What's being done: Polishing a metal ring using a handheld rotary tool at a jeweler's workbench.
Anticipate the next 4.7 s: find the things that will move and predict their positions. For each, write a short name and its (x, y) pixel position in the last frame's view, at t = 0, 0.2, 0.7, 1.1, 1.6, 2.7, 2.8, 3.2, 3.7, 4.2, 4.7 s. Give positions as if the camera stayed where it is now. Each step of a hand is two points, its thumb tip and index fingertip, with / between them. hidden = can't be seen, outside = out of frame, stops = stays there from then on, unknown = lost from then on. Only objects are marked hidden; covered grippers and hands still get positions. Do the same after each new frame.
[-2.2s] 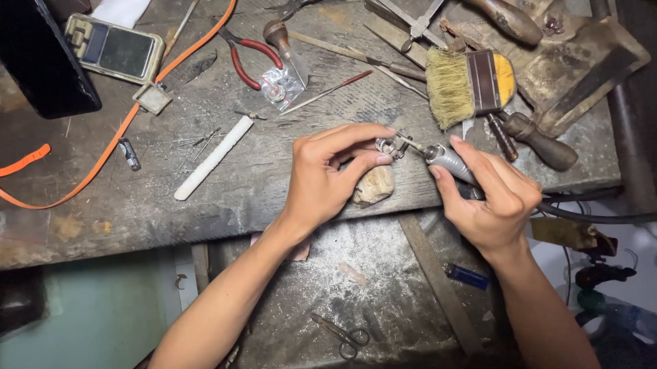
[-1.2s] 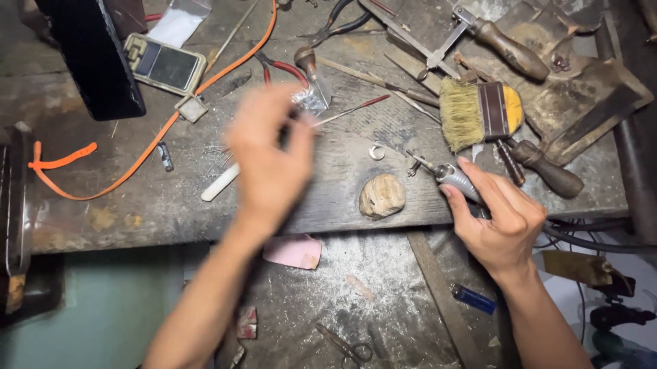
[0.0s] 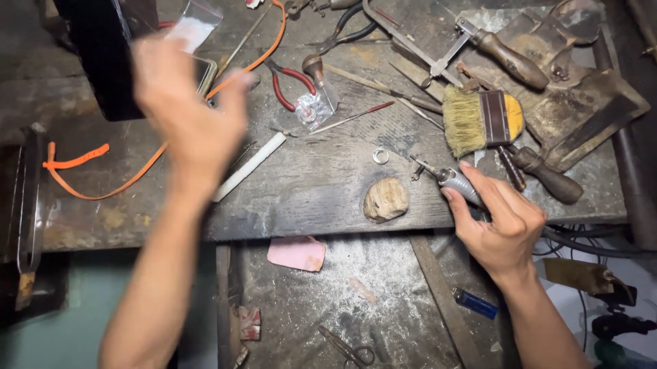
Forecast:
silver metal ring: (381, 156) (387, 158) (399, 161) hidden hidden (406, 171) stops
left hand: (247, 73)/(195, 42) (399, 163)/(402, 142) (409, 169)/(413, 158) (189, 127)/(217, 87) (67, 74)/outside (403, 172)/(410, 157) (401, 170)/(408, 159) (405, 170)/(416, 155) stops
right hand: (447, 184)/(462, 166) (447, 185)/(461, 166) (446, 184)/(461, 165) (447, 183)/(461, 165) (447, 182)/(462, 164) (450, 193)/(457, 179) (451, 194)/(458, 179) (448, 196)/(454, 182) (444, 192)/(450, 178) stops

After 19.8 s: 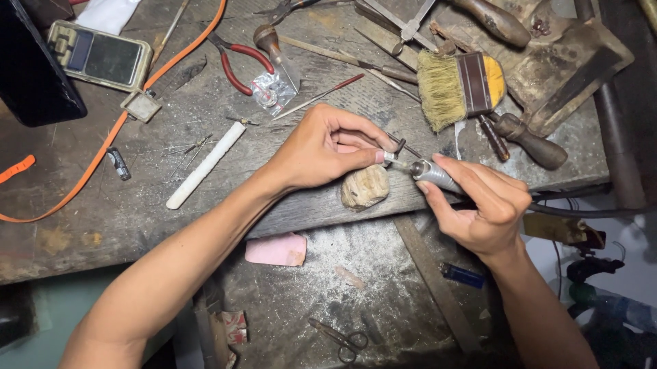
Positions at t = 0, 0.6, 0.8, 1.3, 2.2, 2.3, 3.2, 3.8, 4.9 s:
silver metal ring: (388, 158) (387, 157) (386, 158) (384, 157) (384, 157) (384, 157) (387, 157) (384, 145) (386, 147)
silver rotary tool handpiece: (436, 174) (434, 177) (436, 174) (435, 174) (431, 179) (434, 175) (434, 177) (450, 172) (439, 170)
left hand: (383, 160)/(393, 141) (382, 160)/(393, 144) (381, 159)/(392, 143) (381, 161)/(392, 144) (381, 158)/(392, 143) (382, 158)/(393, 143) (382, 158)/(392, 141) (379, 144)/(388, 127) (384, 159)/(390, 128)
right hand: (423, 178)/(433, 162) (421, 181)/(431, 163) (423, 179)/(434, 161) (421, 179)/(432, 161) (417, 182)/(428, 165) (420, 179)/(432, 162) (420, 182)/(432, 163) (436, 172)/(451, 155) (425, 170)/(433, 155)

